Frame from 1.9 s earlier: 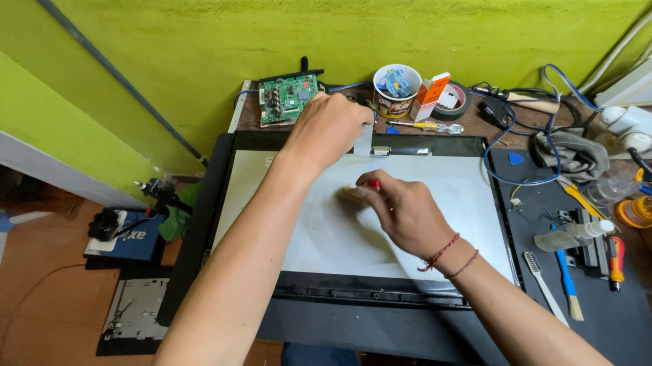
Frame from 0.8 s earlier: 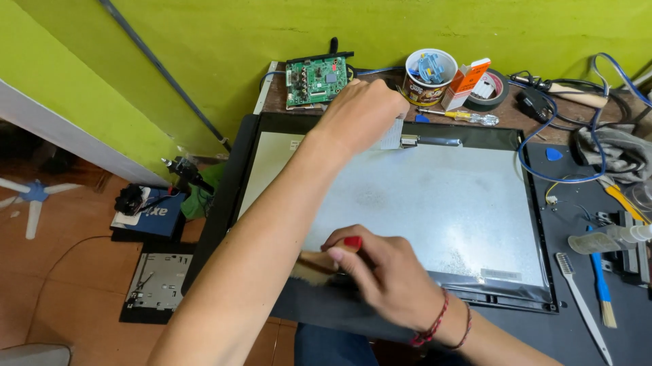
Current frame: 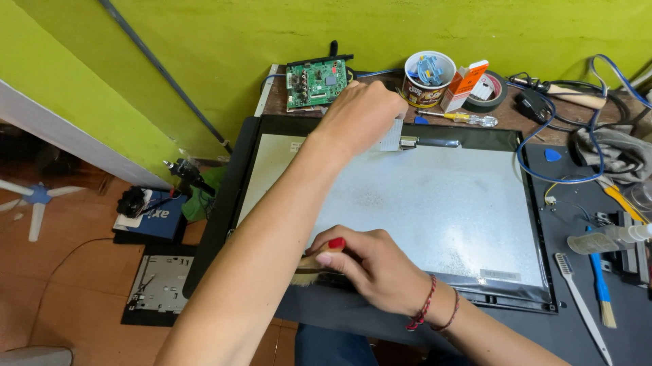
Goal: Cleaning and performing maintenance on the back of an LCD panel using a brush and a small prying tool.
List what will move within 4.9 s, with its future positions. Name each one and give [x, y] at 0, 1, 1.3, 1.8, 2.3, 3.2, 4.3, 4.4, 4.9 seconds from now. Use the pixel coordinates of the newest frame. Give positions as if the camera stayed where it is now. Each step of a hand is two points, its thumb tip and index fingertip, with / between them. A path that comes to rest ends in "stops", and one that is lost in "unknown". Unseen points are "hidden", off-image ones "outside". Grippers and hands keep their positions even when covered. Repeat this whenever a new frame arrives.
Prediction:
wide wooden paintbrush with red tip: [311, 262] [315, 255] [327, 253] [362, 269] [391, 281] [537, 288] [523, 209] [509, 200] [376, 131]
black flat ribbon cable with blue end: [391, 133] [389, 131] [387, 134] [388, 135] [389, 137] [389, 141] [388, 185] [373, 194] [373, 194]
left hand: [369, 111]/[379, 127] [365, 111]/[377, 126] [363, 112]/[376, 127] [365, 114]/[370, 131] [376, 120]/[375, 131] [394, 131]/[401, 131] [396, 222]/[390, 201] [360, 205]/[355, 186] [227, 215]/[220, 199]
right hand: [322, 257]/[315, 255] [311, 244]/[309, 241] [320, 263]/[349, 261] [362, 279]/[379, 272] [379, 283]/[403, 283] [523, 281]/[541, 288] [567, 202]/[556, 200] [553, 192]/[543, 186] [380, 118]/[382, 112]

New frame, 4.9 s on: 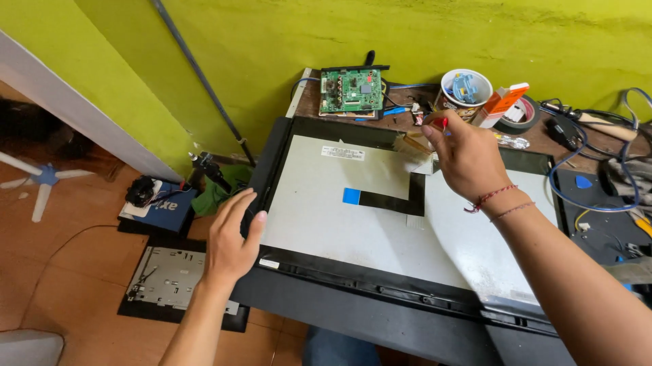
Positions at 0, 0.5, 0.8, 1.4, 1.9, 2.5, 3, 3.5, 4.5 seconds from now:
wide wooden paintbrush with red tip: [421, 142] [361, 193] [344, 134] [295, 215] [301, 133] [249, 256] [290, 102] [272, 136] [316, 139]
left hand: [264, 213]/[256, 197] [264, 213]/[259, 192] [250, 206]/[254, 193] [237, 199]/[249, 189] [222, 197]/[241, 191] [217, 196]/[245, 197] [221, 197]/[249, 198] [220, 195]/[246, 198] [255, 204]/[250, 203]
right hand: [427, 130]/[428, 124] [363, 174]/[367, 176] [354, 114]/[356, 111] [285, 204]/[299, 206] [305, 120]/[304, 116] [236, 232]/[248, 232] [289, 85]/[291, 84] [258, 118]/[270, 119] [316, 102]/[319, 113]

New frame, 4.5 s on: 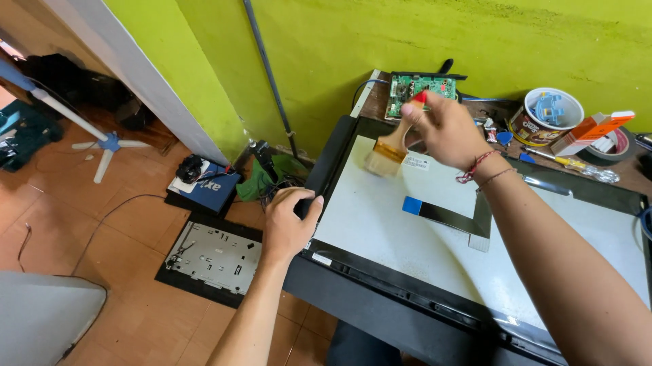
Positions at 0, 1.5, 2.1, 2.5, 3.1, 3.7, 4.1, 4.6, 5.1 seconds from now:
wide wooden paintbrush with red tip: [394, 142] [387, 220] [401, 218] [402, 241] [393, 249] [373, 242] [453, 268] [366, 254] [378, 277]
right hand: [403, 105]/[401, 117] [394, 183]/[392, 195] [407, 217]/[406, 213] [424, 221]/[415, 219] [413, 229]/[405, 231] [392, 221]/[382, 218] [461, 243]/[461, 248] [393, 241]/[380, 238] [369, 259]/[371, 261]

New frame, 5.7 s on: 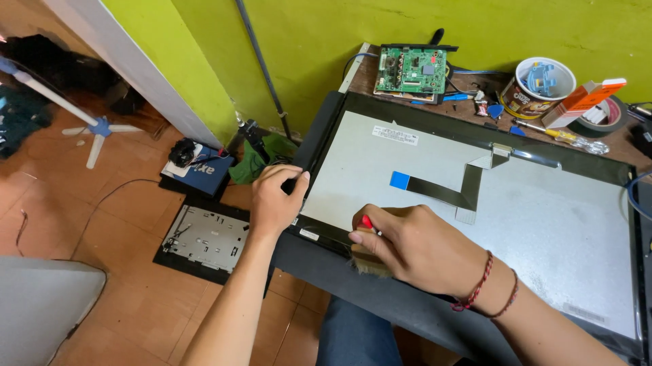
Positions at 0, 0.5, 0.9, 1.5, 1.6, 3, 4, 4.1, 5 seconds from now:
wide wooden paintbrush with red tip: [368, 250] [315, 225] [306, 225] [299, 220] [316, 207] [409, 206] [376, 172] [424, 134] [371, 89]
left hand: [306, 174]/[303, 179] [306, 174]/[302, 179] [307, 174]/[303, 179] [291, 166]/[297, 171] [288, 165]/[295, 170] [314, 179]/[309, 176] [312, 177]/[308, 176] stops
right hand: [354, 236]/[365, 239] [332, 207]/[325, 204] [331, 205]/[319, 206] [336, 203]/[321, 201] [345, 194]/[332, 192] [414, 197]/[414, 195] [390, 159]/[387, 157] [440, 117]/[440, 111] [385, 68]/[389, 65]

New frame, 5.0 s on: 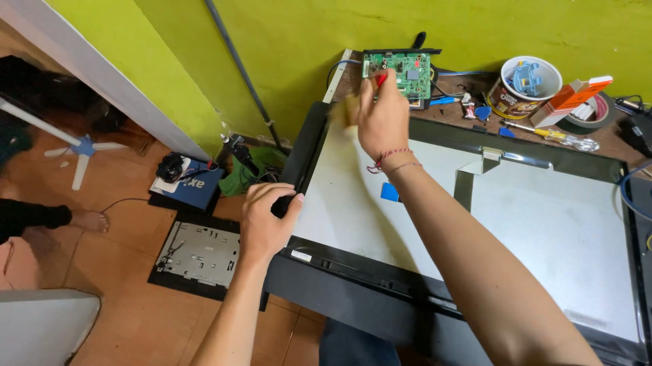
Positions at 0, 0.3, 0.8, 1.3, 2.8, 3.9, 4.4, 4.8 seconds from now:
wide wooden paintbrush with red tip: [354, 105] [355, 96] [452, 114] [333, 92] [326, 130] [633, 210] outside outside
left hand: [300, 196]/[296, 194] [298, 198]/[296, 194] [297, 196]/[296, 192] [295, 196]/[289, 193] [275, 195]/[289, 201] [388, 211]/[389, 219] outside outside
right hand: [367, 82]/[371, 79] [374, 63]/[375, 69] [463, 77]/[470, 87] [323, 88]/[331, 85] [346, 95]/[344, 100] [649, 257]/[638, 259] outside outside

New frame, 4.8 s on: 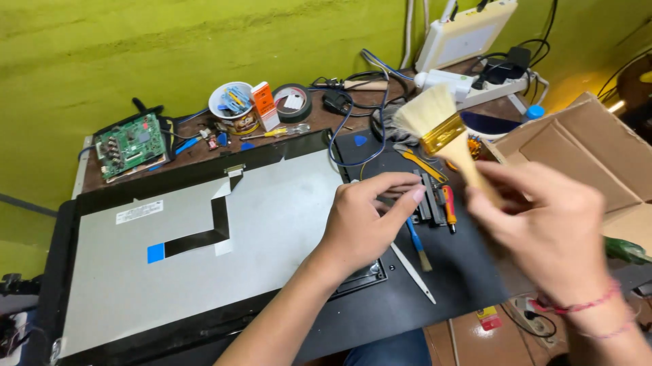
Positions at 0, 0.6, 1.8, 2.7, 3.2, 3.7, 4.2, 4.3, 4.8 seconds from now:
wide wooden paintbrush with red tip: [450, 144] [550, 163] [551, 179] hidden hidden hidden hidden hidden hidden
small blue-handled brush: [417, 242] [417, 242] [417, 242] [454, 214] [333, 233] [93, 258] [33, 210] [38, 193] [54, 174]
left hand: [419, 193]/[420, 181] [526, 201]/[529, 198] [297, 205]/[298, 224] [131, 253]/[138, 252] [13, 334]/[22, 322] [37, 319]/[37, 314] [9, 326]/[15, 314] [13, 325]/[15, 313] [26, 322]/[22, 312]
right hand: [473, 192]/[475, 168] [574, 174]/[575, 166] [426, 175]/[434, 172] [441, 219]/[469, 220] [319, 233]/[322, 238] [82, 268]/[86, 266] [30, 224]/[49, 215] [37, 204]/[57, 196] [58, 189]/[74, 183]

